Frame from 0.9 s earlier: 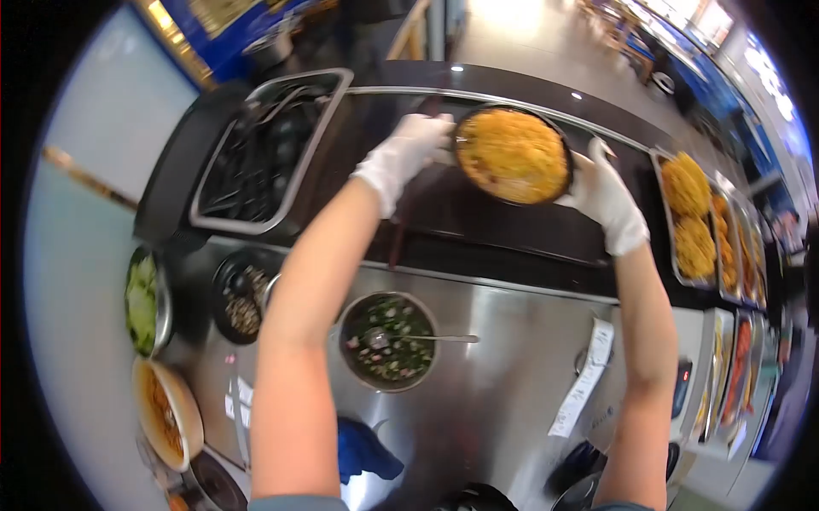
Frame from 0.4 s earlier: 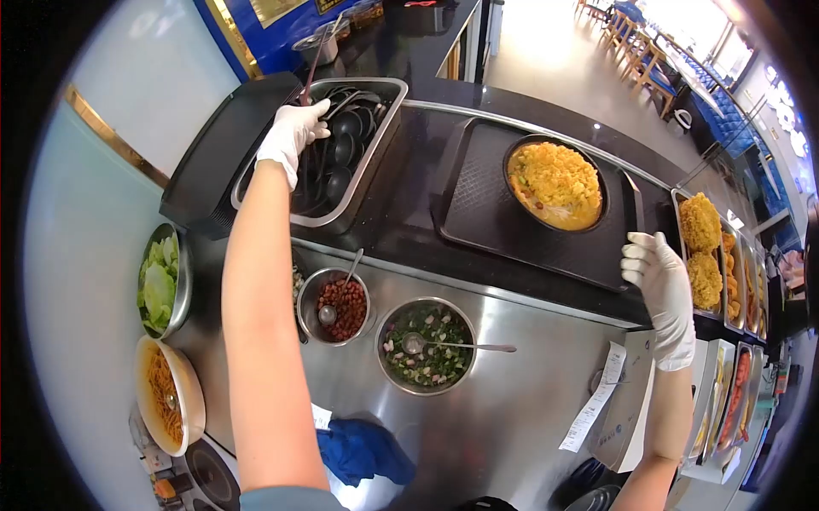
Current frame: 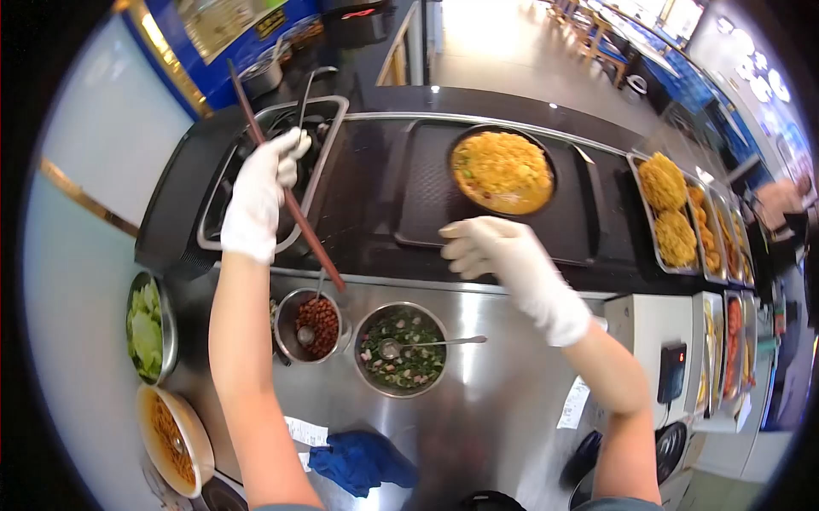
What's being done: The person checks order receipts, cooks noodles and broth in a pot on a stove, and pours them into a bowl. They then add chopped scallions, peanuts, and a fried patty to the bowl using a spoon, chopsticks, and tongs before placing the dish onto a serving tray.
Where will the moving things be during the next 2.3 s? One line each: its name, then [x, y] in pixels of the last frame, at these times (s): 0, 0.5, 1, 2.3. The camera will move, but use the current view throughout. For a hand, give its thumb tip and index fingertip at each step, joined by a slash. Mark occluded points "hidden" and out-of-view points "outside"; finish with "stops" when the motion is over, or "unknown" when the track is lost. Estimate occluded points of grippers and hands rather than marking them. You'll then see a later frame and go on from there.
long brown chopsticks: [282, 185] [463, 254] [430, 268] [237, 466]
black soup spoon: [306, 102] [531, 163] [504, 178] [476, 209]
left hand: [297, 132]/[301, 144] [502, 227]/[506, 229] [457, 233]/[462, 236] [219, 435]/[244, 419]
right hand: [469, 226]/[451, 239] [517, 204]/[498, 214] [511, 196]/[511, 214] [294, 46]/[284, 98]

